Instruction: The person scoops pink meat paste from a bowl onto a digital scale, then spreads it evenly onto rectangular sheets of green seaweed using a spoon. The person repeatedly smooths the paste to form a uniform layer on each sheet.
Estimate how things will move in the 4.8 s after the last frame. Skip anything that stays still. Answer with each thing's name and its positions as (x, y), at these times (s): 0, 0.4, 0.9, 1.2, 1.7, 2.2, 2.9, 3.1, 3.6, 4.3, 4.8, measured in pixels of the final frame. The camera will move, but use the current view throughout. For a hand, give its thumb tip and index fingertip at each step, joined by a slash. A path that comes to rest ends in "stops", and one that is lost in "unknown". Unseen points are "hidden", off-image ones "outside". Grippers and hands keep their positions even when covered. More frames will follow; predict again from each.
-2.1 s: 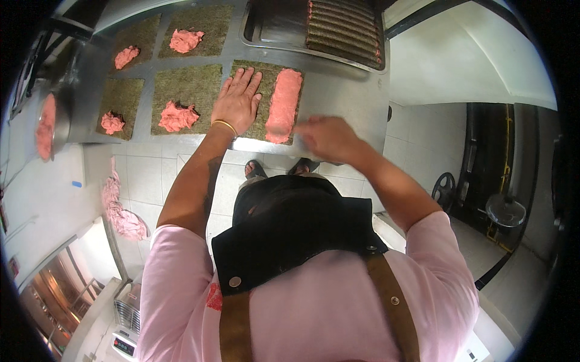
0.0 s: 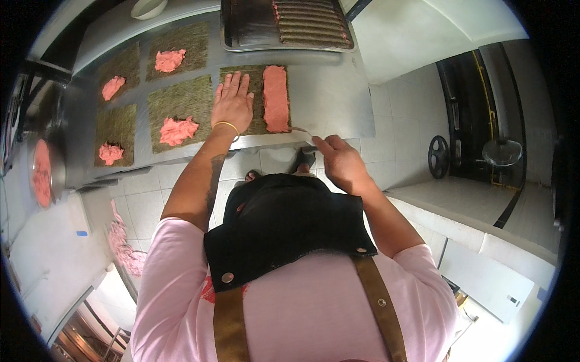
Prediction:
metal spoon: (303, 131) (305, 126) (286, 128) (286, 125) (289, 88) (285, 107) (295, 110) (291, 120) (291, 62) (285, 108) (282, 81)
right hand: (328, 156)/(316, 139) (329, 148)/(318, 133) (311, 143)/(299, 131) (314, 137)/(301, 125) (314, 101)/(299, 92) (312, 106)/(298, 103) (320, 97)/(310, 98) (314, 105)/(303, 109) (321, 61)/(306, 58) (312, 102)/(295, 100) (310, 85)/(293, 81)

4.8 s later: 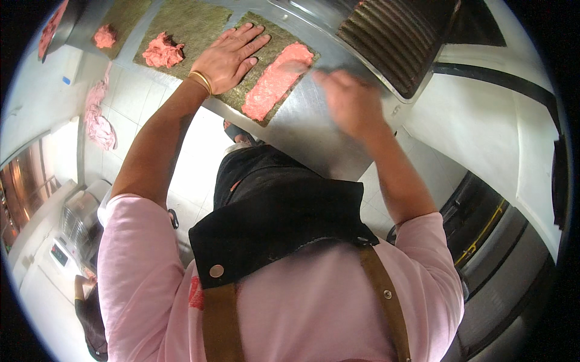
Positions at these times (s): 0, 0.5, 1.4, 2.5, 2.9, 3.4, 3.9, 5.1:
metal spoon: (301, 68) (289, 87) (315, 45) (331, 60) (327, 60) (281, 101) (286, 91) (310, 63)
right hand: (328, 94)/(313, 76) (327, 98)/(313, 84) (348, 69)/(338, 54) (352, 80)/(350, 71) (355, 73)/(349, 64) (316, 119)/(297, 104) (318, 109)/(298, 94) (337, 83)/(326, 68)

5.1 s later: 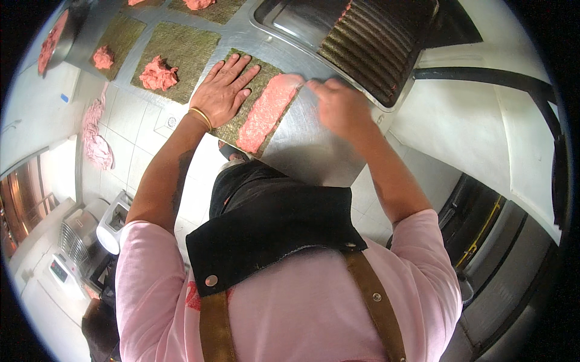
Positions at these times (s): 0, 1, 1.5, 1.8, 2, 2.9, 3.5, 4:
metal spoon: (295, 81) (273, 113) (272, 130) (261, 143) (255, 148) (260, 132) (257, 140) (257, 148)
right hand: (321, 99)/(310, 84) (298, 128)/(288, 120) (295, 146)/(287, 136) (285, 158)/(277, 148) (278, 162)/(270, 154) (280, 148)/(273, 138) (283, 155)/(274, 145) (285, 161)/(278, 151)

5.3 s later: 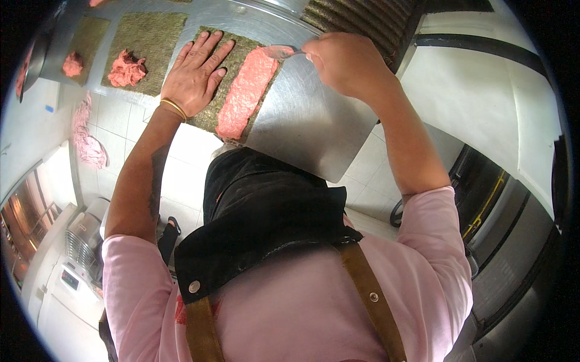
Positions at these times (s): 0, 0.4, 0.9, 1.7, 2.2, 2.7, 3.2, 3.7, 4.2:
metal spoon: (285, 52) (292, 53) (293, 56) (307, 39) (281, 62) (289, 75) (306, 45) (305, 48) (295, 77)
right hand: (314, 55)/(312, 53) (322, 57)/(321, 56) (321, 57)/(319, 56) (342, 55)/(331, 49) (317, 78)/(305, 64) (324, 79)/(320, 77) (340, 61)/(331, 51) (338, 57)/(331, 51) (323, 84)/(328, 83)

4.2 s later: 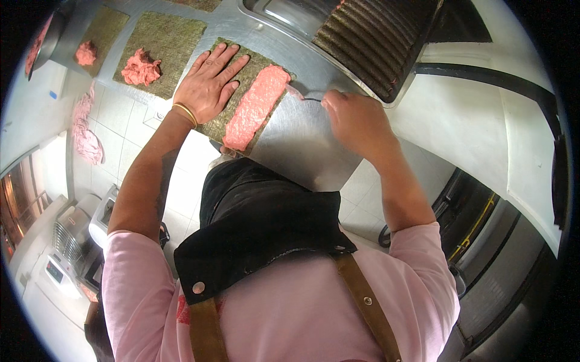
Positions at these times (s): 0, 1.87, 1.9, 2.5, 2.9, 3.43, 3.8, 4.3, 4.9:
metal spoon: (302, 96) (295, 125) (293, 127) (235, 144) (242, 132) (259, 102) (274, 81) (281, 146) (255, 129)
right hand: (327, 106)/(332, 104) (285, 160)/(290, 146) (280, 163)/(287, 148) (213, 167)/(225, 162) (222, 155)/(233, 149) (231, 123)/(249, 121) (246, 94)/(265, 101) (268, 177)/(281, 173) (269, 143)/(273, 142)

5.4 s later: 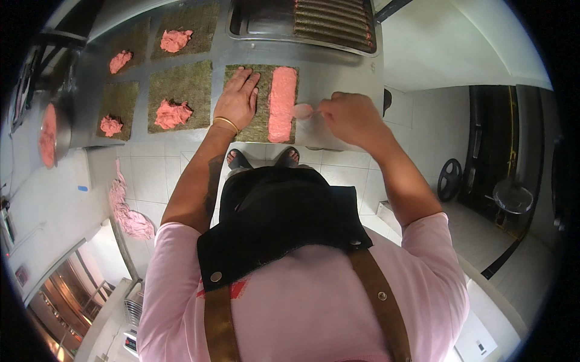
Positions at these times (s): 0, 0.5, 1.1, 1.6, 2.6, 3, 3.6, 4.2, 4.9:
metal spoon: (306, 110) (297, 87) (290, 106) (296, 105) (279, 120) (287, 126) (283, 95) (286, 96) (285, 130)
right hand: (324, 113)/(324, 113) (317, 84)/(318, 85) (312, 97)/(312, 98) (319, 94)/(319, 98) (303, 111)/(305, 111) (311, 122)/(307, 122) (308, 95)/(302, 93) (311, 99)/(305, 96) (308, 133)/(300, 129)

